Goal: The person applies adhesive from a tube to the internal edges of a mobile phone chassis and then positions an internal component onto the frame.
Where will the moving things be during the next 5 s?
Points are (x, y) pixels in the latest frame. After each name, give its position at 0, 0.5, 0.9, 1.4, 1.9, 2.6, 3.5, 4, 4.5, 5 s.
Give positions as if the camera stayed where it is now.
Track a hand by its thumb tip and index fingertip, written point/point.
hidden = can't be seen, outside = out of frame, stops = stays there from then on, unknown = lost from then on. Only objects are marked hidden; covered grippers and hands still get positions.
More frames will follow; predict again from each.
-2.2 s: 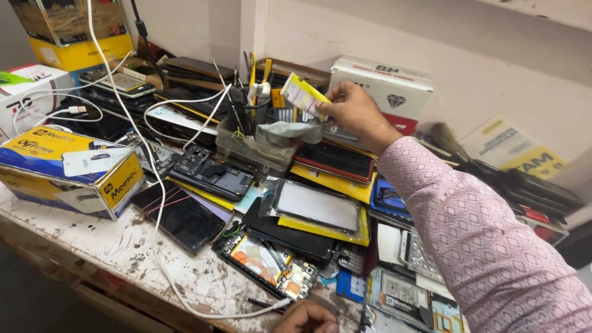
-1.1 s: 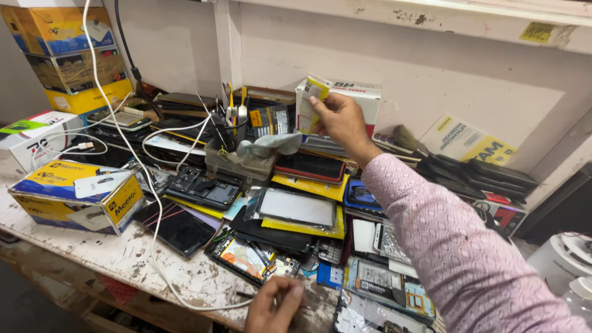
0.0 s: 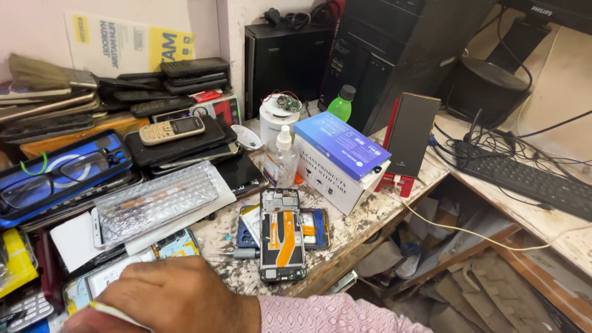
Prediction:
yellow and white adhesive tube: (120, 316) outside (203, 300) (232, 275) (209, 295) (212, 283) (236, 295) (227, 304) (228, 298) (226, 308)
small blue nozzle cap: hidden hidden hidden (175, 330) outside hidden hidden hidden outside outside
right hand: (93, 325)/(105, 309) outside (182, 307)/(187, 324) (208, 276)/(216, 267) (184, 302)/(197, 295) (186, 286)/(198, 278) (211, 298)/(210, 291) (192, 303)/(193, 311) (214, 293)/(200, 316) (220, 305)/outside

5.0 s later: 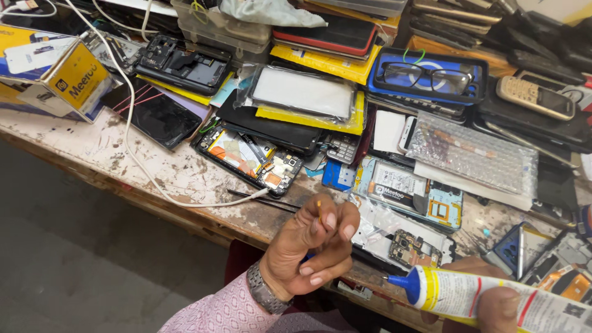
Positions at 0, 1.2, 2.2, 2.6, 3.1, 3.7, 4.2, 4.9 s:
yellow and white adhesive tube: (504, 302) (515, 278) (520, 283) (507, 311) (465, 312) (467, 314) (492, 314) (438, 284)
tiny flex strip component: (319, 205) (354, 203) (369, 233) (347, 267) (335, 285) (337, 285) (342, 196) (351, 204)
left hand: (314, 220)/(326, 226) (345, 211)/(346, 208) (353, 232)/(357, 229) (326, 265)/(333, 269) (326, 276)/(328, 278) (329, 275)/(332, 275) (334, 200)/(337, 202) (342, 205)/(346, 204)
right hand: (513, 297)/(432, 292) (515, 255)/(475, 237) (515, 261)/(472, 248) (512, 298)/(444, 284) (452, 302)/(408, 290) (449, 297)/(403, 291) (482, 300)/(431, 281) (412, 262)/(395, 259)

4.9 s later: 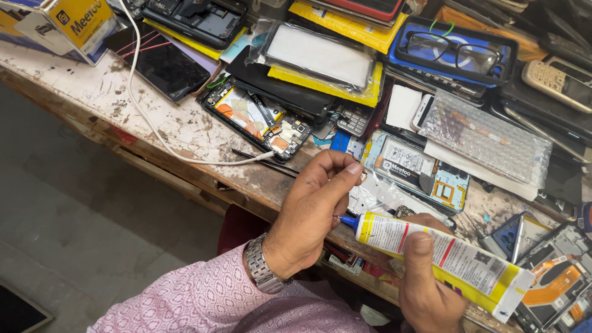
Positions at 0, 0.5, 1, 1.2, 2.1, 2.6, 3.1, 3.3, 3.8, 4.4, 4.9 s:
yellow and white adhesive tube: (442, 257) (443, 256) (434, 259) (426, 255) (432, 253) (410, 248) (379, 114) (352, 110) stops
tiny flex strip component: (364, 170) (362, 170) (366, 173) (363, 174) (361, 172) (363, 176) (352, 182) (348, 184) (336, 189) (373, 206) (419, 231)
small blue nozzle cap: hidden hidden hidden hidden (339, 218) (324, 189) (308, 157) (310, 160) stops
left hand: (354, 170)/(358, 171) (354, 170)/(357, 172) (361, 178)/(362, 178) (359, 177)/(362, 177) (356, 173)/(360, 174) (356, 183)/(356, 182) (264, 127)/(268, 125) (287, 164)/(291, 163) (328, 192)/(334, 190) (360, 209)/(366, 209) (368, 188)/(362, 170)
right hand: (418, 234)/(399, 231) (418, 233)/(398, 233) (404, 232)/(392, 237) (401, 233)/(392, 235) (406, 226)/(390, 228) (384, 225)/(380, 240) (342, 122)/(346, 135) (338, 115)/(351, 104) (388, 140)/(410, 102) (375, 213)/(387, 204) (414, 236)/(429, 230)

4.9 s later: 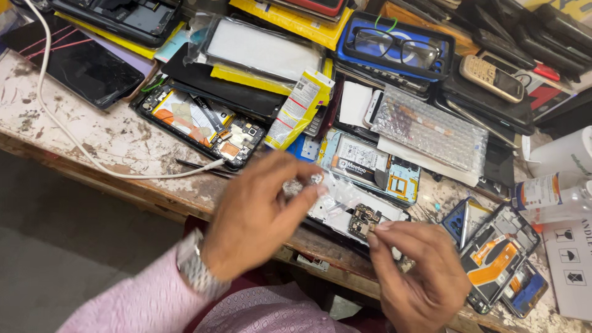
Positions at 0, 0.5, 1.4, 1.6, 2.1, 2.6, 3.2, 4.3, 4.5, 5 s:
white and black phone chassis: (350, 211) (350, 211) (363, 221) (365, 220) (369, 224) (369, 224) (369, 224) (364, 227) (361, 229) (361, 233)
black and copper circuit board: (367, 224) (367, 224) (367, 224) (367, 224) (382, 235) (386, 239) (387, 173) stops
tiny flex strip component: (373, 231) (390, 256) (389, 263) (390, 261) (404, 262) (405, 264) (404, 265) (392, 260) (392, 259) (342, 256)
left hand: (321, 192)/(314, 174) (323, 177)/(316, 157) (327, 198)/(304, 186) (329, 193)/(307, 177) (370, 253)/(363, 214) (373, 232)/(366, 211) (376, 158)/(369, 148) (325, 216)/(318, 195) (326, 225)/(325, 201) (327, 243)/(330, 211)
right hand: (369, 235)/(382, 229) (391, 256)/(405, 254) (390, 264)/(402, 262) (390, 264)/(401, 263) (401, 266)/(412, 264) (406, 267)/(416, 265) (402, 269)/(413, 266) (393, 264)/(403, 260) (393, 262)/(403, 259) (351, 266)/(359, 260)

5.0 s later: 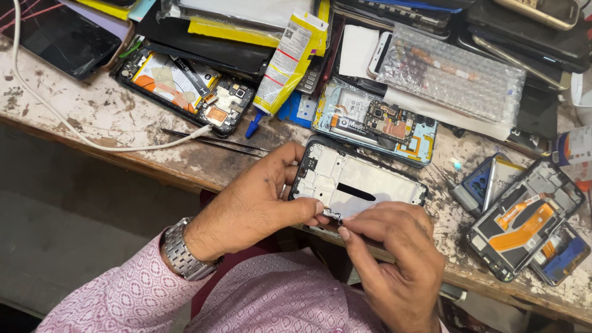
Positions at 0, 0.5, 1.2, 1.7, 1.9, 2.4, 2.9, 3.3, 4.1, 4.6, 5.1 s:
white and black phone chassis: (357, 191) (354, 191) (355, 192) (355, 192) (355, 192) (355, 192) (356, 193) (356, 193) (374, 187) (366, 184) (365, 187)
left hand: (318, 204)/(324, 169) (317, 211)/(321, 170) (316, 209)/(310, 162) (316, 209)/(310, 163) (316, 209)/(309, 163) (316, 208)/(309, 159) (319, 209)/(308, 157) (318, 209)/(303, 155) (324, 203)/(319, 150) (315, 198)/(323, 151) (311, 202)/(307, 150)
right hand: (346, 229)/(354, 222) (340, 232)/(346, 222) (338, 237)/(342, 227) (336, 239)/(341, 226) (336, 238)/(341, 227) (333, 238)/(339, 228) (332, 238)/(339, 227) (334, 236)/(343, 224) (423, 214)/(474, 161) (412, 210)/(457, 161) (403, 216)/(460, 171)

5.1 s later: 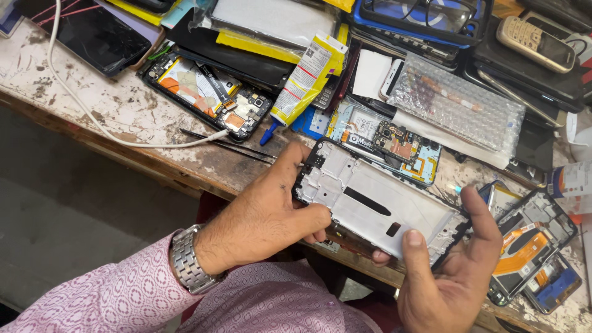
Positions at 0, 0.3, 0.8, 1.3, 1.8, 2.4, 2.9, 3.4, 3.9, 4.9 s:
white and black phone chassis: (377, 202) (375, 203) (374, 202) (373, 202) (370, 195) (374, 193) (382, 193) (380, 179) (376, 177) (367, 173)
left hand: (326, 212)/(324, 163) (324, 213)/(327, 163) (325, 212)/(331, 163) (327, 210)/(333, 163) (325, 208)/(333, 165) (332, 226)/(334, 146) (367, 226)/(355, 106) (350, 178)/(329, 108) (362, 199)/(336, 106) (363, 200)/(330, 101)
right hand: (411, 232)/(467, 194) (410, 234)/(467, 196) (410, 233)/(464, 195) (407, 233)/(461, 196) (409, 226)/(449, 185) (413, 227)/(435, 184) (435, 225)/(426, 186) (448, 236)/(459, 212) (406, 210)/(402, 196) (386, 205)/(386, 200)

